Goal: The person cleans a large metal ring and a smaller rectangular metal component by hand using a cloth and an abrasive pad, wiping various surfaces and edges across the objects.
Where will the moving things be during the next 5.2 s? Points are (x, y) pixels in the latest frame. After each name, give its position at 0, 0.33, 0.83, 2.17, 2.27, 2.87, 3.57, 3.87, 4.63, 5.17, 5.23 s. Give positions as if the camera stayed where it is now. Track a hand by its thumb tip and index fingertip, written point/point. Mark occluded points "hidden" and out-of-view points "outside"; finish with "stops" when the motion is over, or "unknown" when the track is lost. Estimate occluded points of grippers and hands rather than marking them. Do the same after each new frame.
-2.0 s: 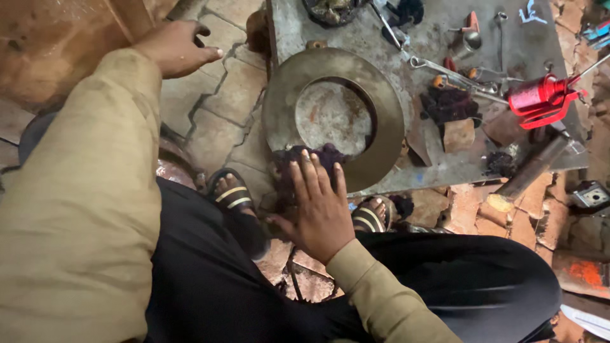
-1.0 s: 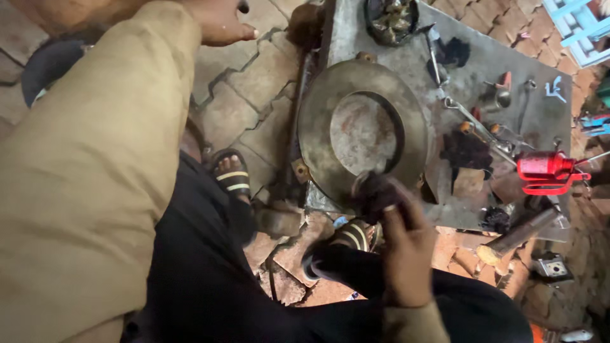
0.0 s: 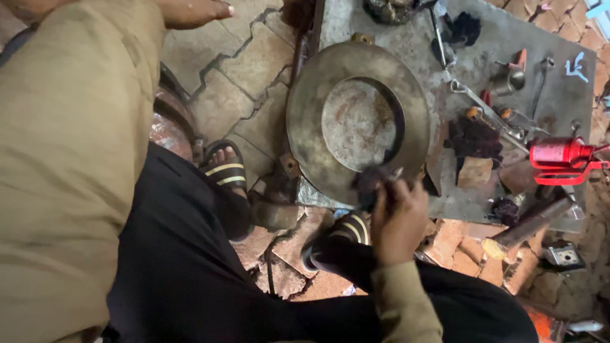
dark purple rag: (375, 183) (395, 163) (390, 161) (400, 119) (412, 94) (324, 70) (392, 79) (397, 111) (335, 181) (308, 130) (349, 143)
right hand: (381, 187)/(387, 184) (393, 177)/(403, 158) (386, 169)/(394, 149) (404, 111)/(417, 98) (399, 93)/(413, 80) (309, 98)/(314, 69) (394, 77)/(397, 69) (409, 107)/(413, 107) (337, 194)/(349, 179) (337, 140)/(329, 123) (366, 147)/(358, 126)

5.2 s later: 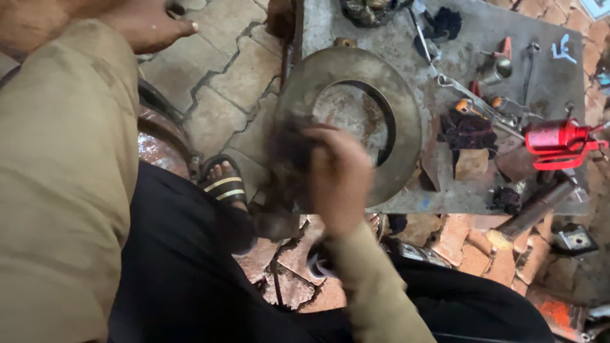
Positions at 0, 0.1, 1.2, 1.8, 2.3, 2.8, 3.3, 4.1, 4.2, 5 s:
dark purple rag: (294, 143) (333, 152) (289, 170) (301, 192) (289, 94) (267, 150) (265, 178) (318, 48) (343, 46) (391, 153)
right hand: (323, 151)/(314, 134) (353, 155)/(342, 135) (313, 187)/(308, 167) (331, 202)/(323, 188) (297, 114)/(298, 101) (292, 167)/(290, 151) (294, 198)/(300, 187) (315, 62)/(317, 53) (338, 57)/(339, 49) (374, 168)/(382, 164)

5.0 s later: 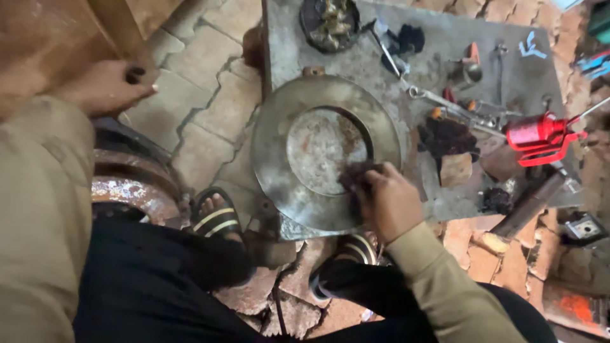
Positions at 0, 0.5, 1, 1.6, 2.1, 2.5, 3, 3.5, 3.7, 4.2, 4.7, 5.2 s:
dark purple rag: (358, 178) (410, 163) (485, 154) (495, 148) (495, 148) (495, 148) (495, 148) (495, 148) (495, 148) (495, 148) (501, 153) (543, 122)
gray-brown sandpaper piece: (424, 174) (424, 174) (424, 174) (420, 182) (394, 174) (387, 170) (394, 169) (446, 179) stops
left hand: (158, 87)/(140, 70) (167, 83)/(151, 69) (169, 85)/(151, 68) (175, 58)/(153, 23) (203, 109)/(192, 59) (200, 122)/(186, 73) (199, 113)/(190, 71) (209, 117)/(194, 73) (216, 114)/(204, 70) (206, 118)/(196, 78) (213, 120)/(208, 78) (223, 126)/(211, 86)
right hand: (356, 187)/(363, 181) (399, 186)/(405, 177) (494, 163)/(502, 150) (427, 193)/(429, 185) (407, 184)/(418, 172) (396, 174)/(407, 157) (404, 178)/(394, 163) (452, 166)/(458, 159) (456, 149)/(465, 140) (520, 167)/(530, 165) (493, 158)/(504, 152) (553, 119)/(551, 120)

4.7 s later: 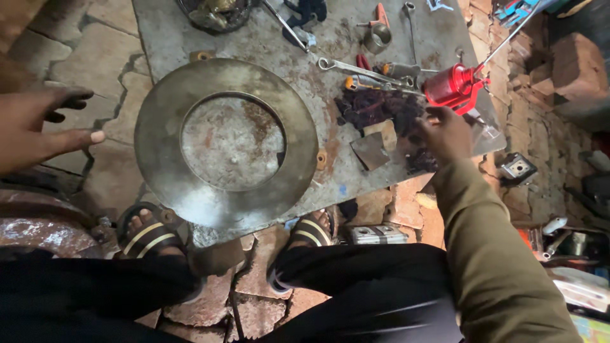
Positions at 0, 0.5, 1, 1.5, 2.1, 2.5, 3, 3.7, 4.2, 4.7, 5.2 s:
dark purple rag: (410, 116) (442, 77) (415, 128) stops
dark frayed rag: (365, 107) (365, 107) (365, 107) (365, 107) (443, 48) (466, 39) (314, 147) (292, 187) (267, 212) (220, 216) (295, 131)
tan sandpaper piece: (382, 132) (382, 132) (382, 132) (382, 132) (430, 83) (373, 99) stops
left hand: (100, 139)/(83, 90) (110, 145)/(87, 99) (103, 142)/(78, 98) (98, 144)/(72, 101) (101, 137)/(73, 89) (95, 138)/(68, 87) (94, 137)/(72, 89) (99, 141)/(70, 102) (102, 139)/(85, 102) (95, 144)/(76, 108) (84, 124)/(59, 77)
right hand: (418, 119)/(428, 111) (460, 70)/(459, 71) (437, 97)/(448, 89) (393, 97)/(400, 89) (464, 56)/(442, 50) (496, 42)/(483, 28) (334, 153)/(335, 136) (315, 203)/(313, 187) (288, 223)/(286, 216) (239, 245)/(222, 232) (313, 146)/(314, 126)

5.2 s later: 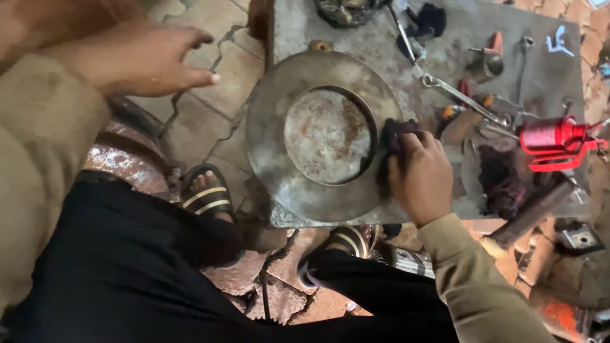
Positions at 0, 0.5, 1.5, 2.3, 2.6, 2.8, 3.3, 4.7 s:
dark frayed rag: (398, 138) (364, 82) (277, 68) (216, 192) (224, 85) (267, 67) (188, 161) (502, 131)
left hand: (210, 76)/(201, 32) (202, 81)/(187, 41) (177, 92)/(165, 55) (169, 89)/(157, 53) (164, 87)/(150, 48) (160, 83)/(145, 44) (165, 81)/(149, 45) (186, 93)/(171, 52)
right hand: (394, 158)/(401, 139) (341, 94)/(379, 71) (265, 113)/(287, 69) (249, 242)/(246, 193) (239, 124)/(250, 95) (266, 88)/(282, 68) (228, 186)/(227, 159) (501, 148)/(506, 142)

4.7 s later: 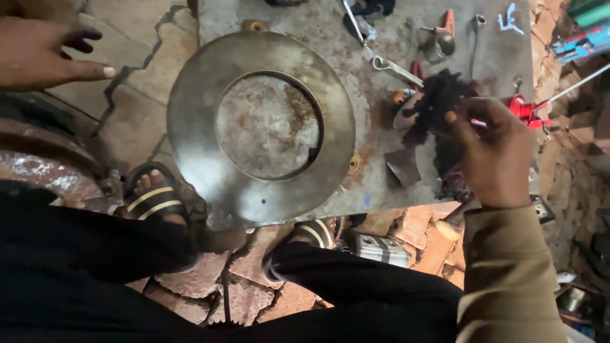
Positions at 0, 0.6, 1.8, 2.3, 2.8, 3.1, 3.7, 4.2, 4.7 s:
dark frayed rag: (438, 103) (411, 128) stops
tan sandpaper piece: (407, 113) (407, 113) (395, 96) (331, 122) (361, 102) (362, 90) (336, 102) (335, 109) (376, 171)
left hand: (112, 79)/(86, 30) (115, 79)/(93, 32) (100, 72)/(90, 30) (103, 73)/(91, 30) (108, 79)/(94, 35) (102, 75)/(85, 30) (101, 77)/(80, 28) (105, 71)/(84, 24) (155, 78)/(143, 35)
right hand: (453, 116)/(459, 109) (469, 131)/(490, 111) (398, 87)/(411, 72) (331, 138)/(335, 111) (352, 109)/(352, 92) (351, 100)/(357, 80) (337, 109)/(332, 94) (335, 121)/(322, 98) (371, 172)/(373, 160)

